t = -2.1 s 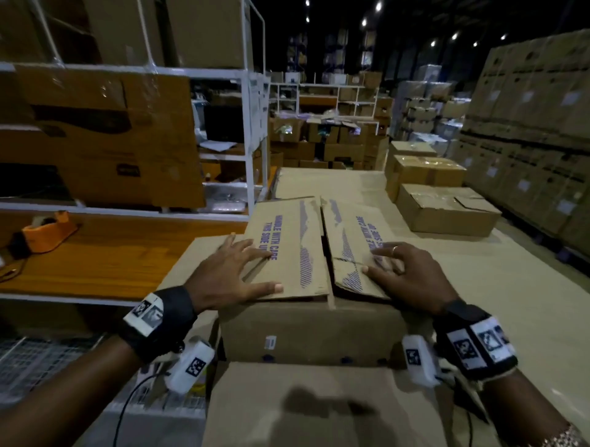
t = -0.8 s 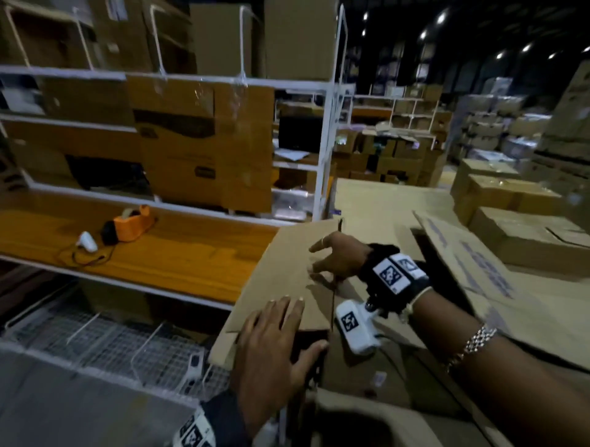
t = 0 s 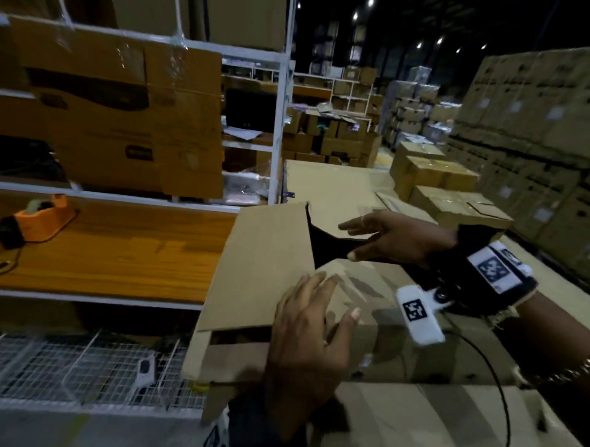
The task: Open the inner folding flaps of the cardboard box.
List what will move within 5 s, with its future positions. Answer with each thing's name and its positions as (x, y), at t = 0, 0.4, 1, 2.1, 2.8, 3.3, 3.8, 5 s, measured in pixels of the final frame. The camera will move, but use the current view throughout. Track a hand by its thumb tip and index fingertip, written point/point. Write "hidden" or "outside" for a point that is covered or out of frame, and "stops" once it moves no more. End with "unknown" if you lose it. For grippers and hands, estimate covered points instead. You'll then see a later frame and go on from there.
large cardboard box with purple print: (355, 286) (378, 288) (424, 292) (480, 296) (394, 278) (387, 247) (356, 262) (401, 277)
left hand: (358, 312)/(338, 270) (476, 335)/(454, 299) (561, 335)/(545, 297) (541, 258)/(519, 231) (391, 252)/(382, 253) (374, 209)/(375, 174) (341, 223)/(338, 192) (394, 265)/(367, 263)
right hand: (348, 257)/(338, 226) (472, 312)/(468, 250) outside (573, 231)/(549, 215) (427, 252)/(413, 248) (421, 208)/(414, 169) (378, 226)/(372, 196) (428, 267)/(415, 261)

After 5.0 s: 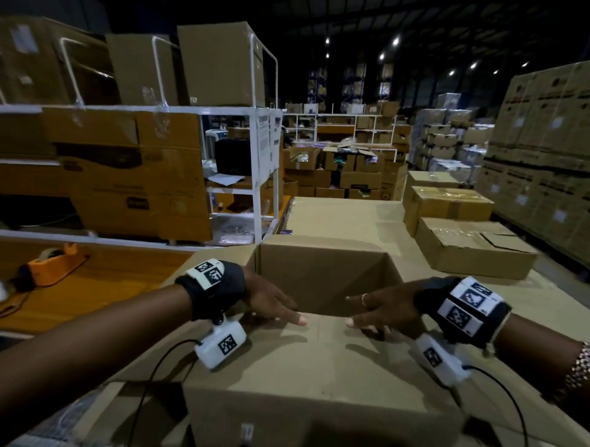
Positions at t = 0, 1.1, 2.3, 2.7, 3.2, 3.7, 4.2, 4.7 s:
large cardboard box with purple print: (323, 332) outside (302, 396) (303, 380) (303, 384) (331, 439) (261, 272) (261, 272)
left hand: (308, 318)/(296, 314) outside outside/(267, 418) outside/(271, 404) outside/(283, 401) outside outside outside
right hand: (343, 322)/(348, 313) outside outside/(349, 420) (347, 444)/(360, 400) outside/(358, 400) outside outside outside

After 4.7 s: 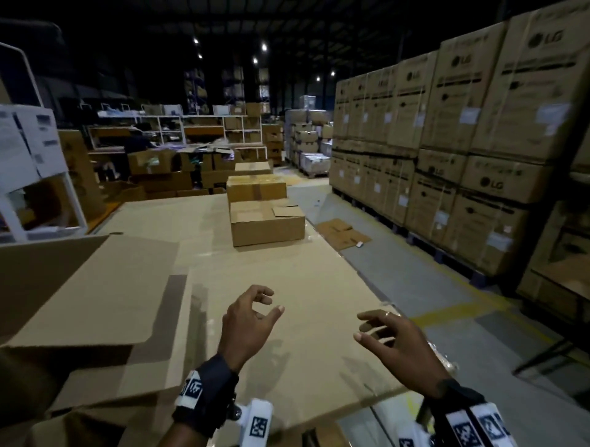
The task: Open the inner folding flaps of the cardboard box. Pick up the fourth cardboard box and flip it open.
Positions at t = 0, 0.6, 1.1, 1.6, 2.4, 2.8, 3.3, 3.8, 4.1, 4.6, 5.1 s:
shallow taped cardboard box: (267, 221) (267, 221) (267, 221) (267, 221) (267, 221) (267, 221) (269, 219) (270, 220) (273, 226) (288, 239) (302, 258)
left hand: (284, 307)/(273, 297) (325, 249)/(318, 244) (381, 245)/(374, 244) (406, 242)/(393, 239) (336, 214)/(318, 217) (313, 214)/(293, 213) (299, 214)/(288, 213) (297, 216)/(282, 217) (294, 223)/(275, 224) (304, 238)/(280, 240) (307, 264)/(282, 259)
right hand: (357, 336)/(358, 322) (376, 242)/(375, 238) (422, 238)/(417, 234) (423, 241)/(412, 228) (344, 216)/(337, 210) (312, 210)/(307, 205) (289, 206)/(289, 204) (292, 206)/(289, 202) (301, 217)/(294, 210) (321, 233)/(310, 224) (340, 254)/(329, 240)

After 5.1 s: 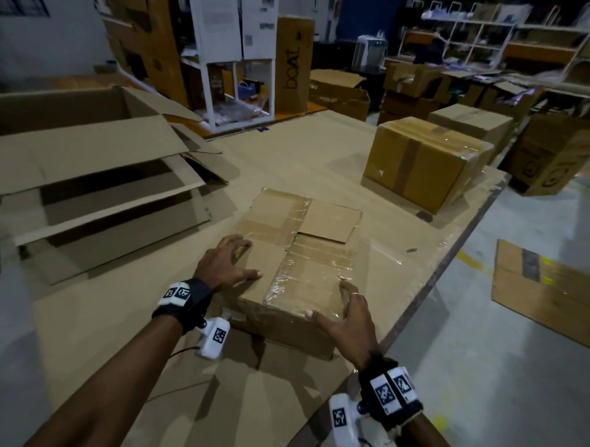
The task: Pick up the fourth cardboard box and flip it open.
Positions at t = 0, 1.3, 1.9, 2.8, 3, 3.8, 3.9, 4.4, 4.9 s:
shallow taped cardboard box: (293, 265) (209, 331) (203, 307) (197, 294) (175, 298) (79, 299) (67, 305) (112, 371) (74, 376)
left hand: (262, 274)/(249, 242) (145, 322)/(155, 263) (140, 306)/(162, 283) (97, 336)/(118, 280) (83, 304)/(93, 273) outside outside outside/(27, 322) outside/(4, 324)
right hand: (310, 312)/(340, 280) (203, 407)/(266, 382) (191, 375)/(228, 369) (182, 444)/(208, 416) outside/(222, 429) outside/(76, 354) outside/(45, 395) outside outside

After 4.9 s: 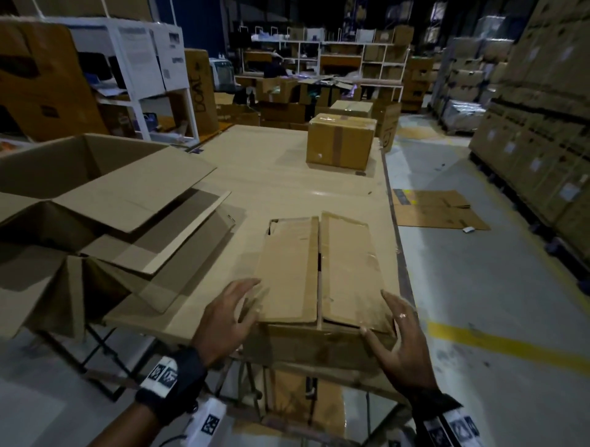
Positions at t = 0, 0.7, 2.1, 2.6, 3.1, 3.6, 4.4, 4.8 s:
shallow taped cardboard box: (318, 286) (316, 287) (188, 178) (6, 130) outside (4, 122) (27, 149) (50, 165)
left hand: (260, 308)/(261, 280) (293, 313)/(280, 275) (92, 179)/(100, 128) outside outside outside outside outside/(15, 148)
right hand: (364, 328)/(383, 294) (339, 308)/(358, 279) (217, 177)/(244, 132) outside/(57, 73) outside outside/(32, 88) outside/(40, 131) (18, 167)/(69, 155)

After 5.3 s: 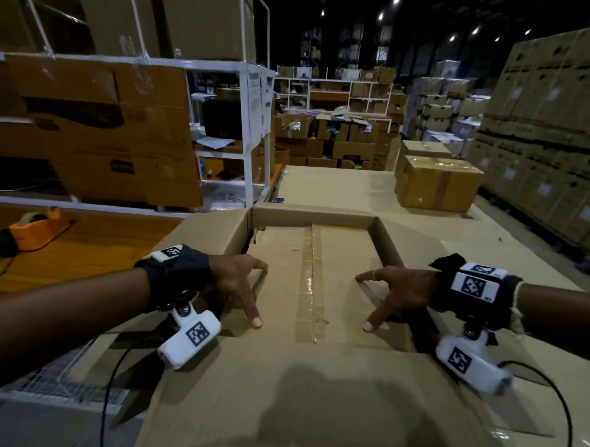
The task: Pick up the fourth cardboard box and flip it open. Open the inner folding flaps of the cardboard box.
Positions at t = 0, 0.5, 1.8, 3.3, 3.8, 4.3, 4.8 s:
shallow taped cardboard box: (315, 288) (311, 299) (295, 300) (308, 296) (307, 297) (304, 297) (296, 299)
left hand: (256, 323)/(265, 265) (285, 307)/(284, 282) (228, 257)/(228, 255) (235, 266)/(245, 258) (239, 273)/(248, 265) (227, 282)/(252, 267) (252, 263)/(253, 267)
right hand: (366, 326)/(356, 275) (358, 320)/(344, 295) (266, 276)/(257, 271) (388, 283)/(386, 279) (380, 287)/(371, 276) unknown

